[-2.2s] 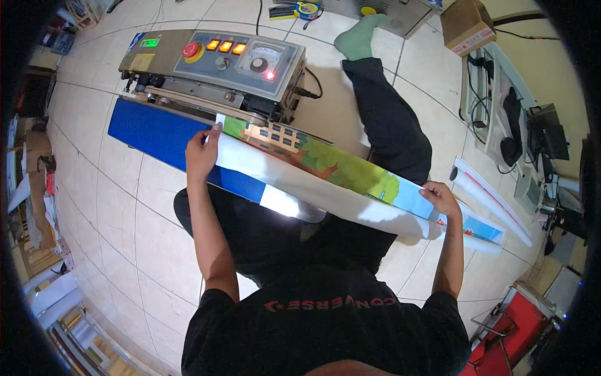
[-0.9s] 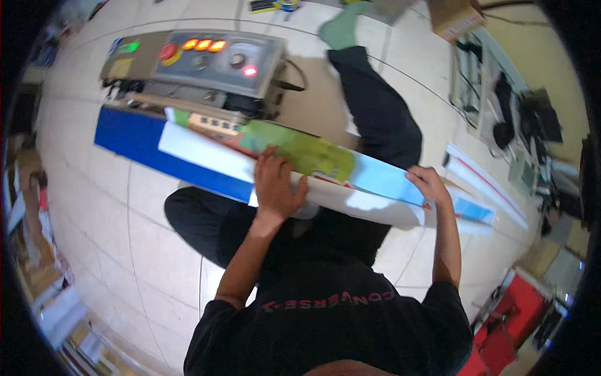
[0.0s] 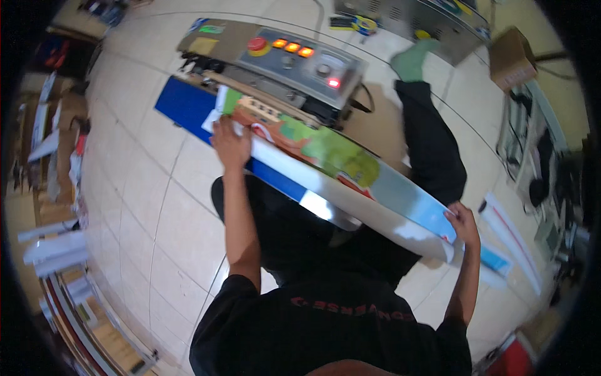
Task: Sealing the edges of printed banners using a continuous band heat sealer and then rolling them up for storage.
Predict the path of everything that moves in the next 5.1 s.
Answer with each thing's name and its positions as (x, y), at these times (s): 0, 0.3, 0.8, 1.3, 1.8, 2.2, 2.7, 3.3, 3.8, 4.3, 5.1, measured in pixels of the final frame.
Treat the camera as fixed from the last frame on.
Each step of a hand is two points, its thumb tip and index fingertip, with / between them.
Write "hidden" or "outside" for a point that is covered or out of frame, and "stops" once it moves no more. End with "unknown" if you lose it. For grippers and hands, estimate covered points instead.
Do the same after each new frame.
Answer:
blue and green cartoon banner: (340, 179) (354, 188) (354, 186) (326, 174) (341, 179) (343, 175) (300, 152) (296, 146) (320, 158) (327, 161) (321, 161)
left hand: (246, 128)/(223, 115) (236, 120)/(217, 108) (221, 114)/(206, 105) (216, 110)/(200, 100) (200, 106)/(188, 98) (205, 99)/(194, 93) (207, 100)/(191, 93) (227, 111)/(207, 103) (399, 224)/(402, 202) (413, 235)/(425, 215) (419, 251)/(435, 226)

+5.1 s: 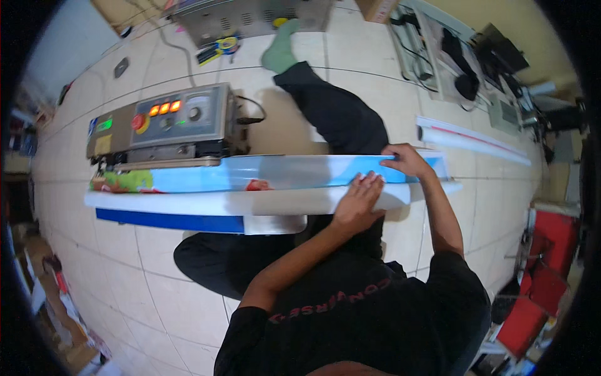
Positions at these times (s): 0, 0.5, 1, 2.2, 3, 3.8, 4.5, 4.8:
blue and green cartoon banner: (246, 186) (249, 184) (244, 187) (247, 186) (239, 190) (243, 187) (232, 189) (231, 188)
left hand: (383, 212)/(382, 180) (369, 211)/(372, 182) (359, 211)/(361, 183) (380, 231)/(381, 193) (350, 221)/(355, 198) (326, 223)/(329, 199) (306, 220)/(306, 198) (298, 218)/(294, 199)
right hand: (383, 164)/(384, 157) (378, 160)/(379, 161) (368, 157)/(382, 159) (372, 156)/(378, 155) (378, 159)/(378, 158) stops

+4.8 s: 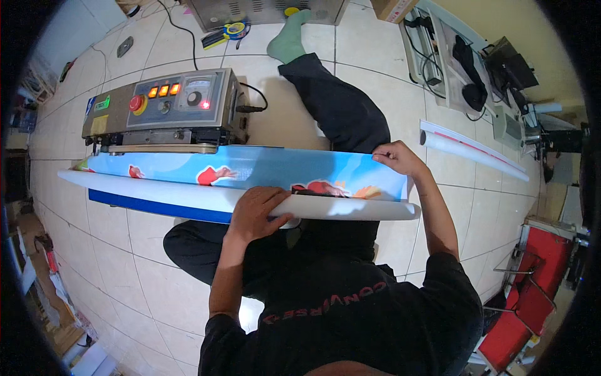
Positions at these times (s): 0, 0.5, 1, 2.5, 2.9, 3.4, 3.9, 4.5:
blue and green cartoon banner: (224, 179) (217, 179) (207, 181) (188, 184) (178, 185) (167, 187) (160, 186) (136, 189)
left hand: (289, 215)/(288, 194) (275, 211)/(271, 192) (278, 216)/(272, 192) (348, 225)/(334, 199) (345, 223)/(322, 202) (325, 231)/(305, 208) (309, 231)/(287, 209) (293, 224)/(280, 206)
right hand: (375, 159)/(375, 158) (375, 161)/(374, 158) (376, 161)/(375, 159) (341, 153)/(344, 157) (327, 152)/(331, 157) (310, 151)/(316, 154) (295, 151)/(302, 152) (278, 150)/(285, 149)

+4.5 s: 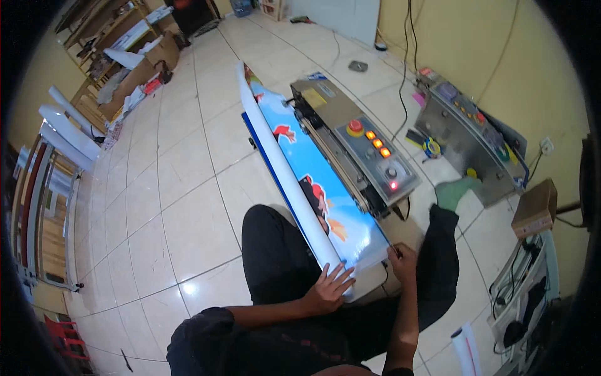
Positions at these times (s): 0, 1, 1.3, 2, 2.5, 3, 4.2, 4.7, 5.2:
blue and green cartoon banner: (289, 158) (285, 150) (279, 143) (275, 135) (269, 126) (265, 120) (254, 103) (250, 96) (248, 92)
left hand: (341, 296)/(352, 279) (317, 214)/(300, 194) (298, 180)/(282, 165) (287, 162)/(274, 148) (281, 151)/(269, 138) (275, 141)/(264, 129) (266, 126)/(256, 117) (282, 153)/(268, 142) (277, 143)/(263, 135)
right hand: (389, 249)/(392, 253) (390, 246)/(388, 245) (388, 246)/(388, 243) (387, 247)/(388, 238) (387, 247)/(385, 238) stops

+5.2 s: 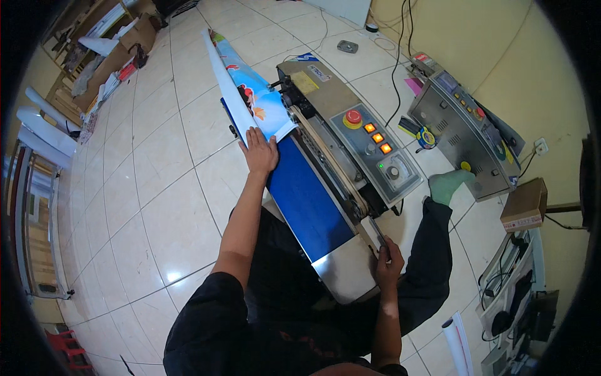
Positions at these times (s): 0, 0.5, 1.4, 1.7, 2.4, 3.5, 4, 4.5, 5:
blue and green cartoon banner: (235, 83) (233, 78) (206, 102) (201, 204) (208, 237) (187, 256) (254, 347) outside outside
pink food menu banner: (459, 348) (459, 348) (459, 348) (459, 348) (459, 348) (459, 348) (459, 348) (469, 357) (476, 360)
left hand: (270, 138)/(254, 128) (261, 128)/(248, 118) (192, 181)/(179, 168) (213, 334)/(199, 322) (199, 204)/(186, 198) (196, 256)/(188, 248) (206, 222)/(200, 207) (194, 217)/(182, 201) (359, 298)/(364, 294)
right hand: (383, 248)/(384, 238) (381, 248)/(383, 237) (382, 249)/(381, 239) (387, 249)/(387, 241) (389, 247)/(390, 237) (389, 252)/(389, 241) (402, 266)/(410, 251) (430, 320)/(440, 312) (444, 322)/(453, 321)

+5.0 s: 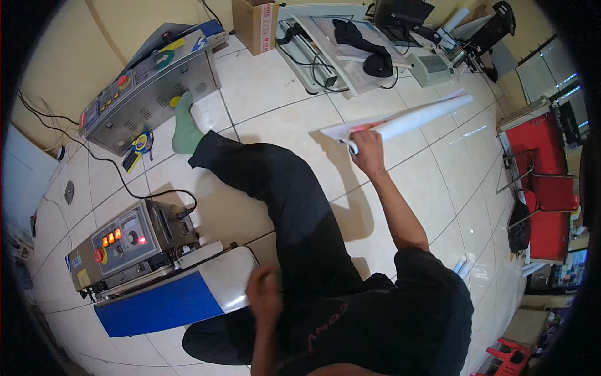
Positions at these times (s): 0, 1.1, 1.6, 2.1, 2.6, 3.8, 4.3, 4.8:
pink food menu banner: (406, 119) (419, 176) (398, 148) (390, 143) (416, 156) (429, 149) (412, 159) (330, 214)
left hand: (268, 278)/(268, 269) (333, 222)/(326, 201) (342, 218)/(335, 194) (343, 222)/(345, 206) (340, 229)/(343, 216) (343, 229)/(348, 221) (350, 233)/(353, 230) (287, 241)/(284, 237)
right hand: (351, 151)/(351, 140) (427, 162)/(443, 171) (379, 152)/(400, 159) (375, 153)/(391, 165) (381, 177)/(403, 176) (373, 168)/(393, 168) (395, 188)/(390, 185) (328, 300)/(320, 297)

